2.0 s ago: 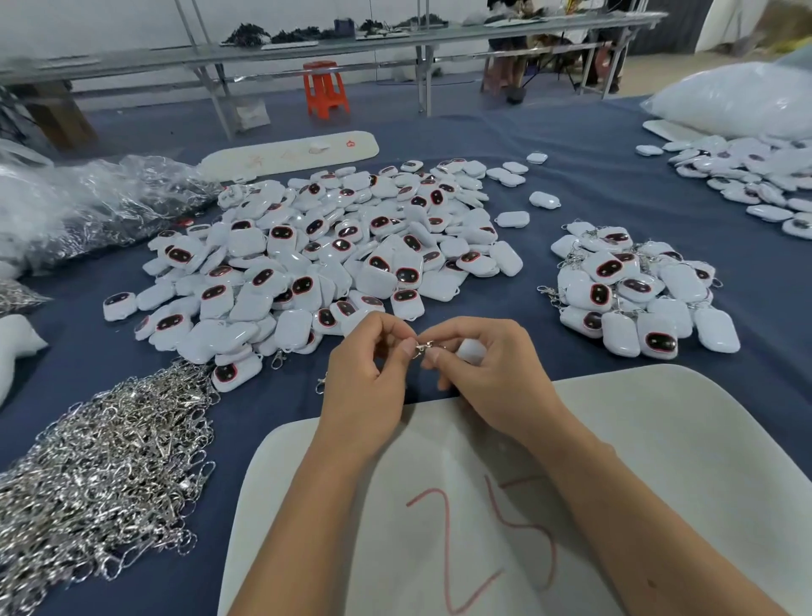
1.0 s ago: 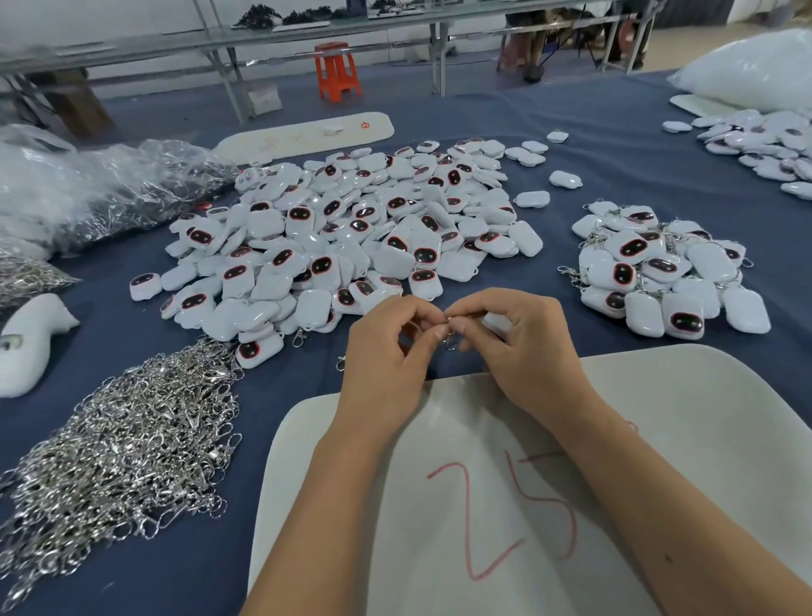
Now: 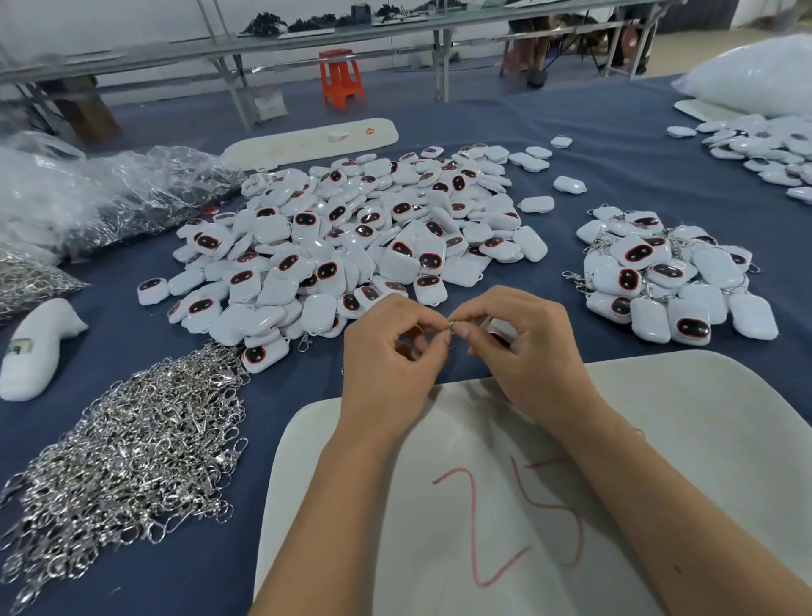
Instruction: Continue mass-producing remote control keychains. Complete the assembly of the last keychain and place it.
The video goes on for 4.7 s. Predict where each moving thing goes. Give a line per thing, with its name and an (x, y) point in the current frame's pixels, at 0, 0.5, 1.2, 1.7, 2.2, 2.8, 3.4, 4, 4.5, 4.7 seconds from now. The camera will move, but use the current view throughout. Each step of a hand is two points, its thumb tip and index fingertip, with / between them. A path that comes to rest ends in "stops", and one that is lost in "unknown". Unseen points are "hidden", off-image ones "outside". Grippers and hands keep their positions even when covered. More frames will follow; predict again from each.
white remote fob with red-black buttons: (502, 329) (504, 328) (504, 331) (512, 330) (512, 326) (509, 294) (508, 318) stops
silver keychain clasp: (452, 326) (459, 336) (455, 336) (458, 331) (460, 326) (471, 342) (475, 340) (484, 354) (486, 337) (480, 335)
left hand: (441, 336)/(452, 332) (443, 332)/(452, 333) (441, 327)/(451, 335) (441, 314)/(452, 325) (442, 315)/(455, 324) (451, 322)/(456, 336) (458, 335)/(465, 348) (467, 346)/(476, 354) (471, 327)/(479, 331) (468, 333)/(481, 325)
right hand: (460, 324)/(453, 323) (468, 321)/(459, 325) (468, 323)/(458, 328) (474, 314)/(463, 325) (470, 313)/(461, 320) (502, 284)/(516, 266) (497, 291)/(491, 307) (495, 296)/(495, 319) (506, 290)/(499, 312) (504, 290)/(494, 311)

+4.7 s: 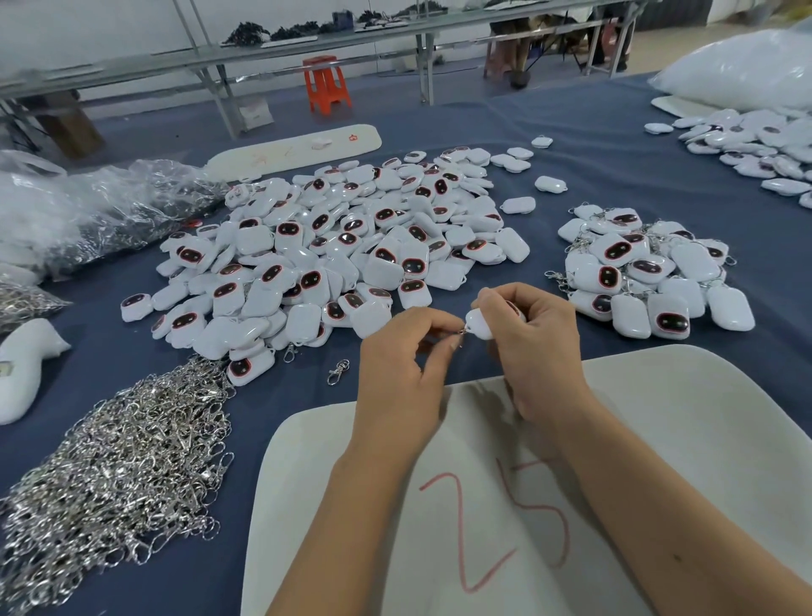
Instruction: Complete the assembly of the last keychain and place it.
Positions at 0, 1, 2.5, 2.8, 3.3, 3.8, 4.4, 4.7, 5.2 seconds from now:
white remote fob with red-black buttons: (491, 320) (483, 317) (461, 316) (466, 304) (460, 316) (508, 292) (591, 258) stops
silver keychain clasp: (462, 339) (461, 340) (433, 329) (443, 330) (434, 327) (475, 312) (556, 257) stops
silver keychain clasp: (337, 372) (337, 372) (337, 372) (337, 372) (337, 372) (337, 372) (337, 372) (354, 364) (382, 350)
left hand: (450, 337)/(463, 329) (444, 328)/(453, 333) (414, 329)/(424, 329) (429, 319)/(441, 315) (415, 329)/(425, 334) (463, 321)/(462, 323) (483, 287)/(495, 285) (357, 308)/(370, 311) (273, 343)/(274, 338)
right hand: (485, 293)/(476, 314) (476, 281)/(472, 312) (463, 293)/(462, 304) (474, 287)/(461, 296) (467, 291)/(463, 302) (527, 269)/(521, 281) (529, 290)/(532, 272) (404, 352)/(399, 341) (321, 357)/(323, 357)

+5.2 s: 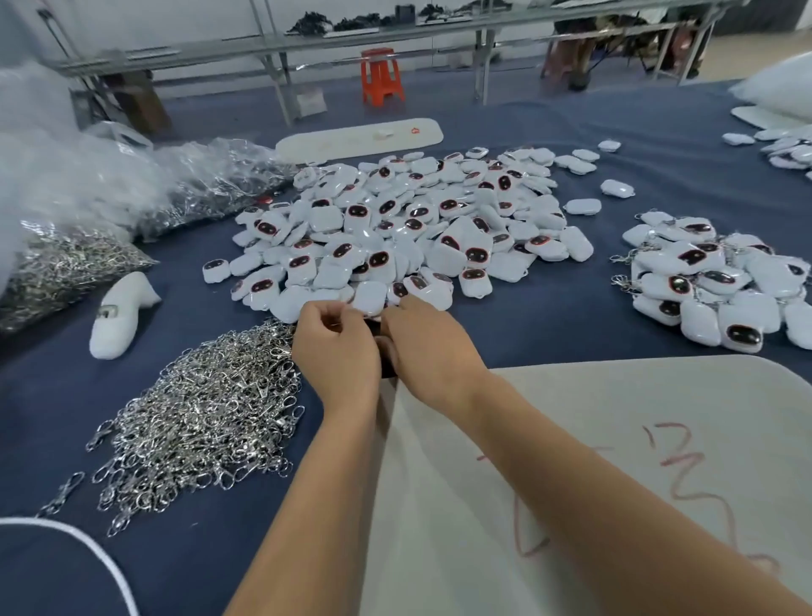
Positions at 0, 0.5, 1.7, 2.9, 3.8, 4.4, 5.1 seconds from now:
white remote fob with red-black buttons: (434, 293) (440, 290) (533, 323) (550, 311) (545, 315) (533, 320) (532, 320)
silver keychain clasp: (446, 331) (474, 321) (488, 315) (492, 310) (496, 308) (495, 310) (497, 316)
left hand: (345, 314)/(348, 309) (417, 286)/(429, 271) (482, 329)/(473, 317) (472, 320)/(484, 312) (483, 311)/(493, 306) (483, 314)/(492, 316) (485, 316)/(494, 321)
right hand: (387, 332)/(388, 332) (454, 323)/(454, 325) (487, 323)/(479, 311) (506, 307)/(504, 313) (505, 307)/(499, 303) (513, 304)/(503, 307) (511, 307)/(503, 310)

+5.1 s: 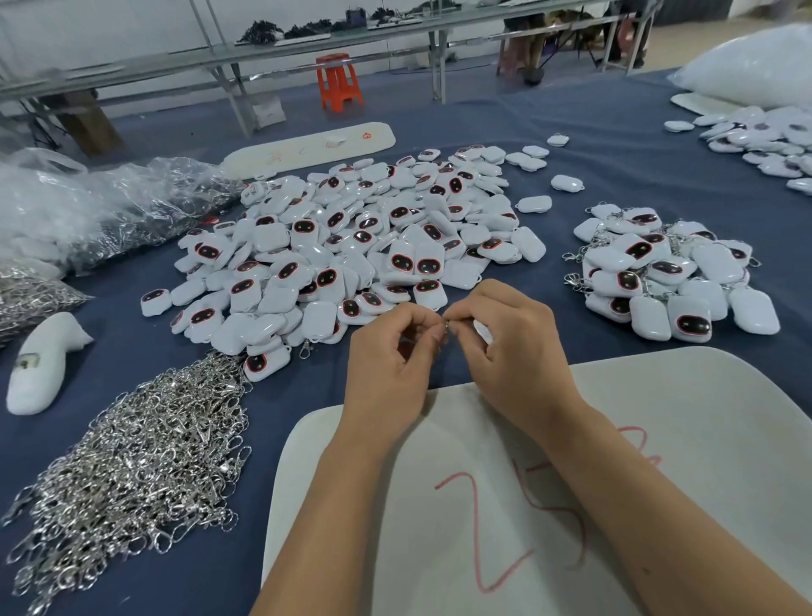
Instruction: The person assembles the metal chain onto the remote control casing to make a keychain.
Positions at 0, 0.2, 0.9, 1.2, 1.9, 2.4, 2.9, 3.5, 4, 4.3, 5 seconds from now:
white remote fob with red-black buttons: (482, 330) (487, 327) (486, 332) (498, 322) (484, 331) (502, 320) (501, 320) (497, 326) (492, 329) (497, 328) (504, 324)
silver keychain clasp: (447, 329) (448, 333) (448, 337) (449, 331) (448, 336) (447, 320) (453, 324) (456, 347) (448, 349) (450, 341) (459, 341)
right hand: (461, 318)/(453, 322) (460, 315)/(452, 318) (461, 316)/(450, 323) (454, 319)/(446, 323) (463, 317)/(454, 330) (454, 321)/(448, 323) (458, 322)/(455, 334) (465, 344)/(462, 352) (457, 331)/(449, 327) (460, 327)/(453, 329) (462, 329)/(458, 334)

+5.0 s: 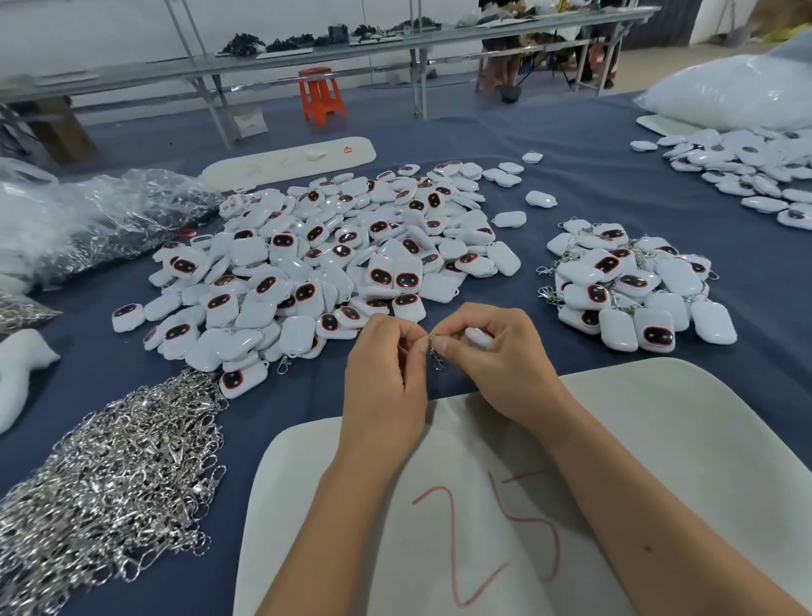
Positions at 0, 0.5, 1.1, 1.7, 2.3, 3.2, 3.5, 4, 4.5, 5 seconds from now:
white remote fob with red-black buttons: (478, 338) (480, 327) (463, 322) (472, 333) (471, 334) (474, 325) (469, 329) (446, 331) (454, 317) (451, 329)
silver keychain clasp: (435, 354) (429, 349) (444, 368) (451, 360) (450, 361) (447, 337) (442, 343) (419, 345) (427, 329) (423, 343)
left hand: (418, 341)/(426, 345) (417, 348)/(423, 355) (432, 364)/(437, 369) (440, 366)/(446, 372) (437, 370)/(444, 374) (434, 343)/(444, 337) (428, 342)/(440, 338) (408, 351)/(407, 342) (424, 334)/(429, 331) (408, 346)/(413, 351)
right hand: (439, 343)/(434, 348) (457, 341)/(462, 315) (452, 312)/(455, 310) (450, 320)/(453, 331) (450, 324)/(451, 336) (456, 306)/(459, 318) (454, 311)/(456, 324) (440, 316)/(433, 319) (456, 298)/(453, 302) (446, 306)/(459, 316)

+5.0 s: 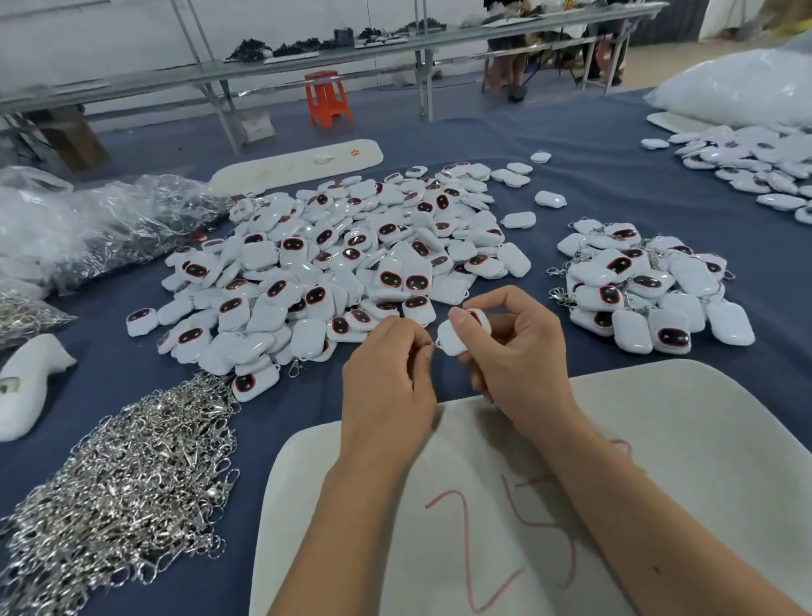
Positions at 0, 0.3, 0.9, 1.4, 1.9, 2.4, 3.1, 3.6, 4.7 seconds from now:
white remote fob with red-black buttons: (463, 331) (457, 339) (454, 322) (444, 335) (449, 316) (448, 325) (618, 299) (514, 307) (514, 307)
silver keychain clasp: (435, 345) (432, 339) (427, 328) (420, 353) (423, 346) (409, 339) (488, 319) (541, 305) (541, 305)
white remote fob with red-black buttons: (255, 381) (255, 381) (255, 381) (255, 381) (255, 381) (255, 381) (255, 381) (255, 381) (320, 378)
silver keychain clasp: (296, 368) (296, 368) (296, 368) (296, 368) (296, 368) (296, 368) (296, 368) (296, 368) (366, 374)
left hand: (420, 349)/(425, 354) (415, 353)/(423, 358) (417, 332)/(427, 336) (402, 357)/(410, 356) (427, 329)/(442, 328) (407, 341)/(414, 339) (526, 266)/(522, 242) (421, 329)/(425, 314) (332, 381)/(295, 376)
right hand: (458, 309)/(471, 318) (442, 322)/(475, 335) (457, 306)/(459, 311) (440, 328)/(450, 326) (462, 309)/(450, 303) (453, 311)/(455, 312) (594, 271)/(616, 278) (457, 335)/(453, 332) (377, 375)/(386, 373)

